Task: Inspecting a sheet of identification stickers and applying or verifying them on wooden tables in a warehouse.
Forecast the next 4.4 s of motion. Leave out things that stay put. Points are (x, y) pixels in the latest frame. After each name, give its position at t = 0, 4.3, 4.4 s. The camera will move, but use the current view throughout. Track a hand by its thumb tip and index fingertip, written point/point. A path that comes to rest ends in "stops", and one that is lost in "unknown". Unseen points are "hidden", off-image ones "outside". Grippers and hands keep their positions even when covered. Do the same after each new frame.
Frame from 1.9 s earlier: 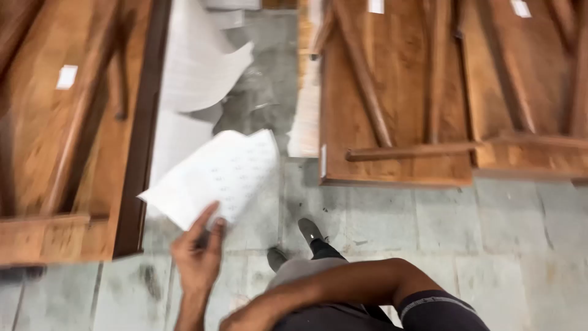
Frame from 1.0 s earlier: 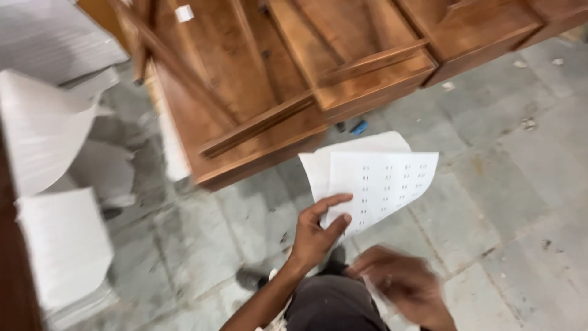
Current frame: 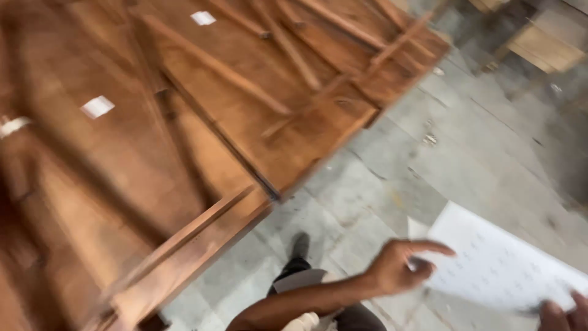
white sticker sheets: (496, 262) outside outside
left hand: (432, 269)/(450, 257) outside outside

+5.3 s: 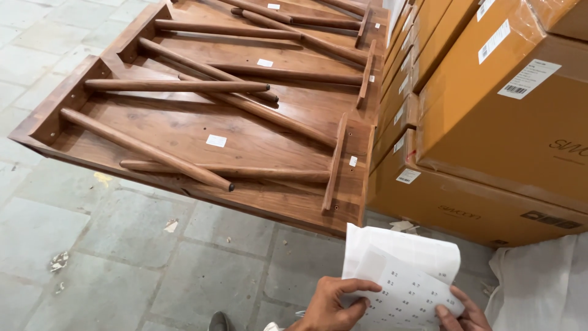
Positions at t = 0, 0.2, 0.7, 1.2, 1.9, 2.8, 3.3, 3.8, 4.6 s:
white sticker sheets: (401, 279) (383, 269) (306, 245) (236, 229) (125, 182) (103, 165) (100, 139) (106, 120) (56, 96)
left hand: (363, 301)/(377, 291) (348, 289)/(358, 280) (274, 263)/(281, 253) (213, 252)/(216, 240) (109, 212)/(112, 208) (54, 172)/(70, 151) (50, 146)/(66, 135) (64, 131)/(76, 120) (42, 104)/(56, 92)
right hand: (443, 307)/(451, 292) (428, 292)/(433, 275) (357, 258)/(364, 239) (282, 226)/(287, 212) (170, 187)/(172, 175) (144, 177)/(151, 168) (143, 140)/(146, 133) (139, 136)/(145, 130) (52, 106)/(50, 99)

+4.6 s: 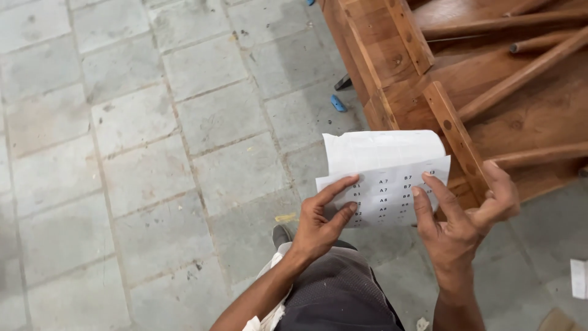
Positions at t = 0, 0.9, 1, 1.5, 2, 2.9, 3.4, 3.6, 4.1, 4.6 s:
white sticker sheets: (384, 179) (400, 218) (403, 220) (425, 242) (517, 274) outside outside outside outside (551, 200)
left hand: (356, 208)/(357, 178) (359, 248)/(384, 230) (359, 250)/(386, 234) (392, 266)/(408, 261) (474, 286)/(522, 296) outside outside outside outside (557, 224)/(559, 205)
right hand: (412, 192)/(421, 183) (384, 240)/(392, 223) (387, 243)/(394, 226) (408, 269)/(415, 251) (502, 297)/(509, 286) outside outside outside outside (550, 213)/(551, 199)

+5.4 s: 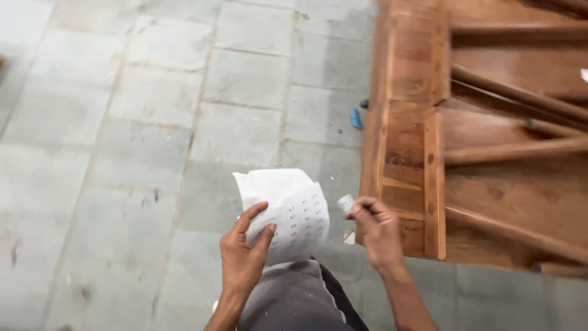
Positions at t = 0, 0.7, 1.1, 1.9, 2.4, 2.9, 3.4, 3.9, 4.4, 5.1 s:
white sticker sheets: (287, 213) (327, 138) (329, 109) (344, 104) (345, 105) (342, 118) (340, 125) (344, 132) (349, 137) (352, 138)
small white sticker: (345, 203) (417, 196) (428, 208) (378, 239) stops
small white sticker: hidden hidden hidden hidden hidden hidden (393, 292) (396, 277) (401, 281) (399, 294)
left hand: (275, 226)/(268, 205) (309, 141)/(317, 126) (299, 117)/(309, 105) (313, 106)/(322, 103) (305, 111)/(322, 103) (307, 117)/(324, 112) (309, 120)/(328, 115) (313, 125)/(331, 119) (315, 130)/(333, 125) (317, 130)/(335, 126)
right hand: (349, 216)/(347, 213) (424, 214)/(424, 216) (422, 233)/(428, 242) (385, 231)/(390, 219) (312, 114)/(323, 102) (308, 132)/(315, 127) (388, 300)/(393, 298) (394, 285)/(408, 294) (398, 279)/(416, 305) (394, 285)/(413, 319)

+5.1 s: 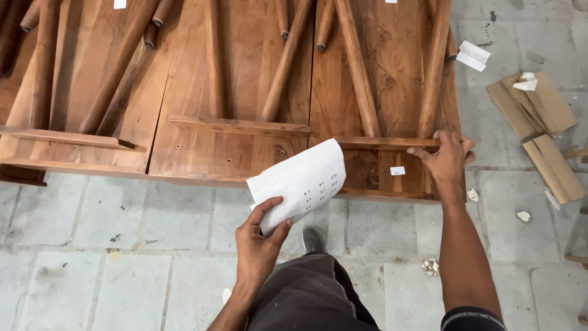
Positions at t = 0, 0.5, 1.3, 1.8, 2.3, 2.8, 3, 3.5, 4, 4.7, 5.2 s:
white sticker sheets: (300, 184) (302, 185) (301, 185) (297, 180) (247, 200) (175, 199) (142, 211) (133, 227) (141, 224) (147, 196) (151, 220)
small white sticker: (413, 150) (414, 148) (414, 144) (403, 132) stops
small white sticker: hidden hidden hidden hidden hidden (255, 170) (259, 129) (265, 119) (256, 123) (292, 155) (292, 155)
left hand: (289, 223)/(282, 201) (291, 223)/(284, 201) (292, 224)/(284, 203) (285, 224)/(283, 211) (258, 240)/(252, 223) (192, 236)/(185, 218) (157, 247)/(150, 230) (137, 251)/(130, 236) (142, 247)/(136, 232) (157, 245)/(150, 228) (158, 251)/(148, 235)
right hand: (406, 154)/(433, 142) (406, 153)/(431, 143) (419, 146)/(434, 137) (334, 194)/(334, 187) (268, 230)/(255, 215) (252, 176)/(253, 173) (259, 129)/(261, 128) (261, 122)/(269, 113) (257, 139)/(244, 119) (203, 201)/(186, 194) (171, 243)/(162, 235)

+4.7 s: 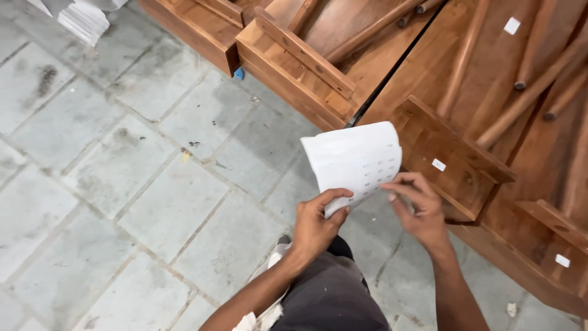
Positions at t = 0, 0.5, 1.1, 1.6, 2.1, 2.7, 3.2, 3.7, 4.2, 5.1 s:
white sticker sheets: (355, 164) (364, 189) (387, 181) (378, 173) (376, 172) (380, 165) (383, 169) (391, 179) (383, 172) (296, 155)
small white sticker: hidden hidden (502, 186) (496, 179) (497, 179) (487, 179) (483, 179) (511, 188) stops
left hand: (347, 209)/(349, 192) (355, 216)/(357, 199) (373, 201)/(374, 186) (363, 193)/(363, 177) (361, 194)/(361, 179) (366, 191)/(367, 177) (370, 191)/(371, 176) (374, 200)/(375, 184) (380, 202)/(379, 187) (292, 182)/(290, 157)
right hand: (390, 196)/(385, 182) (364, 216)/(367, 206) (469, 193)/(473, 197) (472, 187)/(476, 192) (461, 181)/(487, 179) (466, 189)/(478, 180) (464, 191)/(475, 179) (480, 197)/(484, 176) (389, 203)/(389, 183) (365, 165)/(367, 159)

